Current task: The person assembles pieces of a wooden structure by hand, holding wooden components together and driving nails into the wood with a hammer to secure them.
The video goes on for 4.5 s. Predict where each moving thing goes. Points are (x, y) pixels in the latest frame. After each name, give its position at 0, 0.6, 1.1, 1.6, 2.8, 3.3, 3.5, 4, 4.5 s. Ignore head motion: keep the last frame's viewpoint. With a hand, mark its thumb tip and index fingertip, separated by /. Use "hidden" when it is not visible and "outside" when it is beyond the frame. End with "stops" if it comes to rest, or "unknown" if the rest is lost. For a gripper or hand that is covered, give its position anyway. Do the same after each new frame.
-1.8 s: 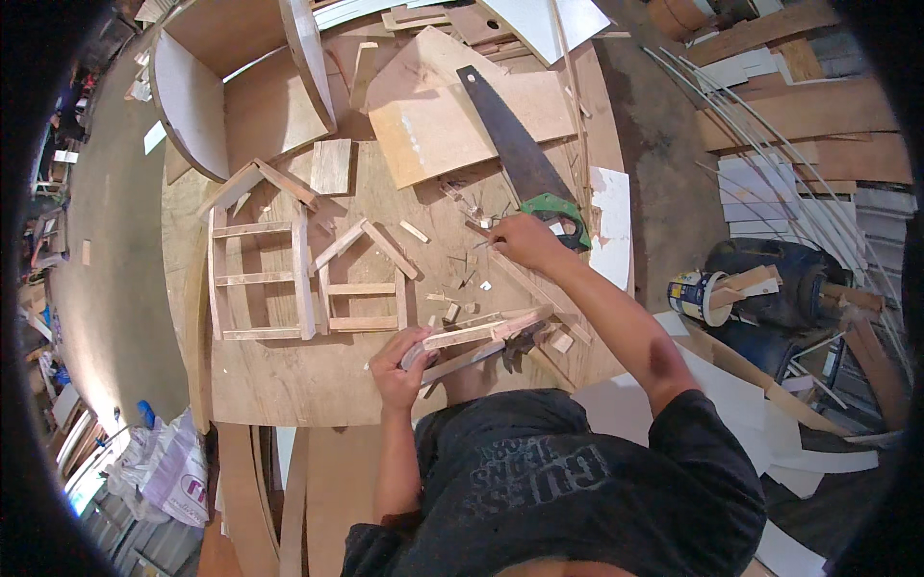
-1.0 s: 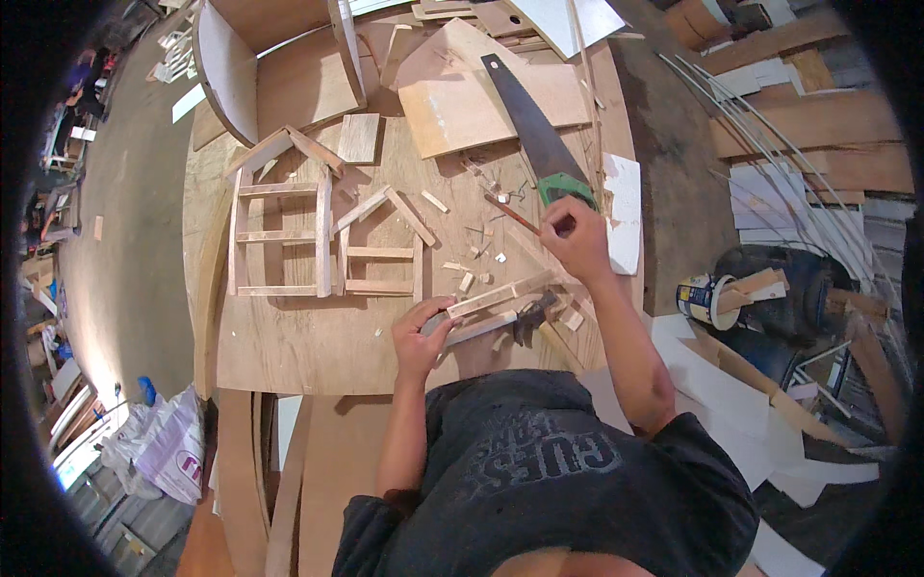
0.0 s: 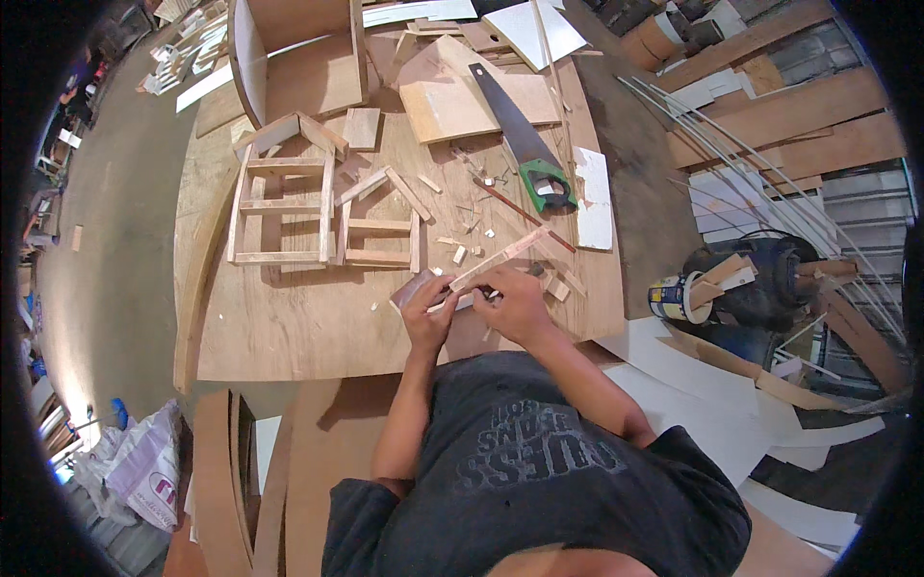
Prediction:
small wooden house frame, partly assembled: (488, 267) (496, 270) (502, 266) (492, 268) (499, 264) (494, 266) (494, 264) (491, 250) (491, 247)
left hand: (458, 294)/(451, 277) (464, 301)/(459, 283) (464, 299)/(461, 282) (467, 297)/(460, 285) (475, 297)/(469, 286) (470, 294)/(463, 279) (471, 289)/(463, 270) (469, 280)/(462, 264) (469, 278)/(462, 263)

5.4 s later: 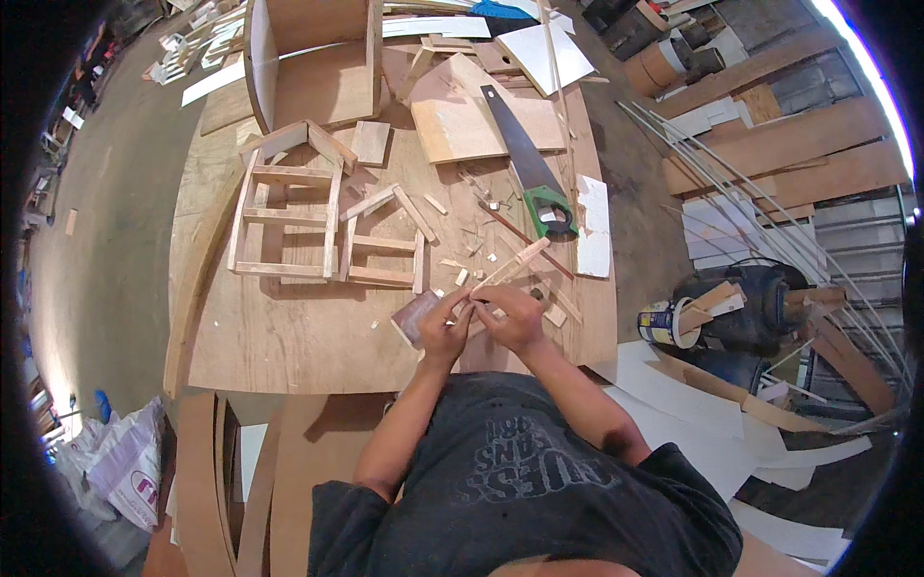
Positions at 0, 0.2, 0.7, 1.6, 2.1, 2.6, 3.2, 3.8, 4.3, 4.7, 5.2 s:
small wooden house frame, partly assembled: (498, 276) (500, 273) (500, 264) (489, 274) (487, 284) (479, 285) (474, 283) (478, 293) stops
claw hammer with wooden handle: (537, 294) (537, 294) (530, 301) (517, 313) (517, 314) (506, 315) stops
left hand: (472, 305)/(465, 289) (476, 304)/(470, 287) (480, 294)/(475, 280) (468, 290)/(463, 273) (452, 304)/(448, 285) (437, 292)/(439, 272) (438, 284)/(438, 264) (442, 300)/(445, 282) (439, 306)/(443, 289) stops
right hand: (477, 303)/(476, 291) (480, 300)/(484, 296) (483, 294)/(488, 287) (522, 297)/(527, 276) (530, 334)/(538, 312) (509, 290)/(523, 266) (497, 282)/(506, 283) (498, 286)/(508, 281) stops

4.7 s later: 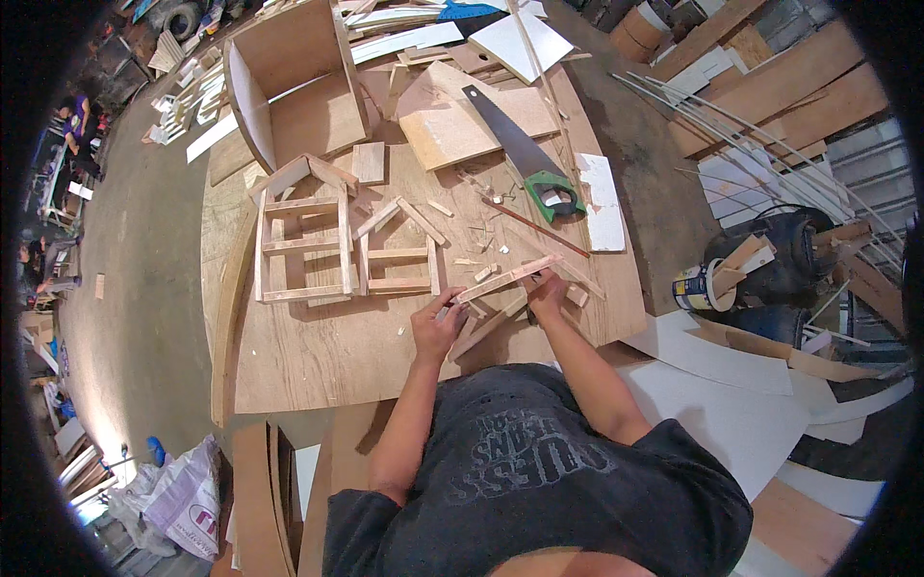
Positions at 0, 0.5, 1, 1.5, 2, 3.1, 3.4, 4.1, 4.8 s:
small wooden house frame, partly assembled: (495, 287) (498, 286) (497, 288) (498, 285) (503, 286) (508, 282) (497, 292) (505, 318) (495, 307)
claw hammer with wooden handle: (533, 303) (534, 304) (541, 299) (548, 301) (503, 324) (513, 316) (535, 307) stops
left hand: (458, 305)/(459, 287) (460, 307)/(460, 288) (456, 305)/(456, 286) (457, 306)/(456, 288) (464, 306)/(463, 288) (486, 311)/(479, 297) (474, 304)/(468, 289) (476, 330)/(473, 315) (473, 313)/(473, 298)
right hand: (520, 276)/(528, 268) (521, 274)/(529, 267) (552, 317)/(562, 294) (553, 324)/(561, 309) (507, 349)/(515, 329) (508, 342)/(517, 319) (524, 332)/(535, 308) stops

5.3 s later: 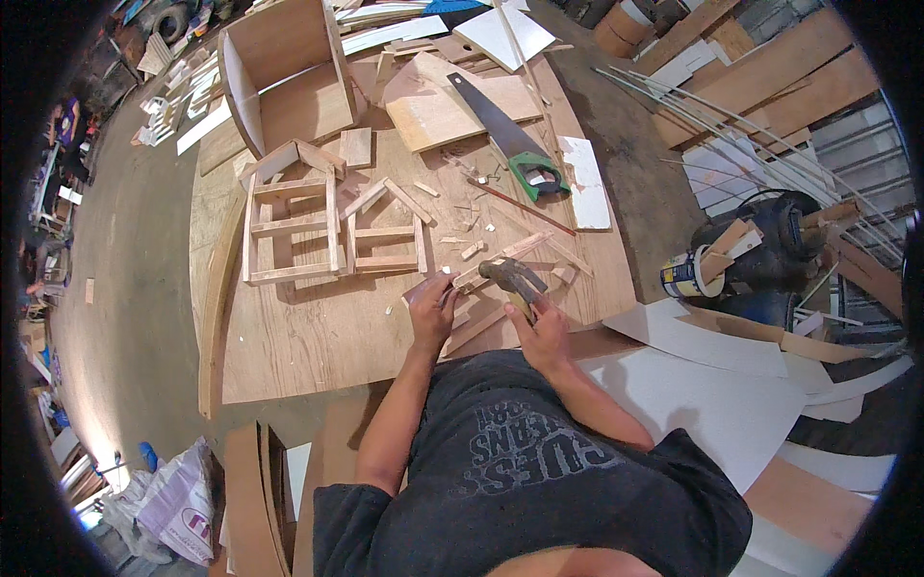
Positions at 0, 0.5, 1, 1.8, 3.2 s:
small wooden house frame, partly assembled: (481, 278) (495, 264) stops
claw hammer with wooden handle: (514, 281) (502, 284) (472, 300) (485, 297) (518, 296)
right hand: (511, 307)/(518, 285) (501, 311)/(508, 290) (490, 324)/(481, 284) (491, 324)/(490, 295) (513, 324)/(521, 298)

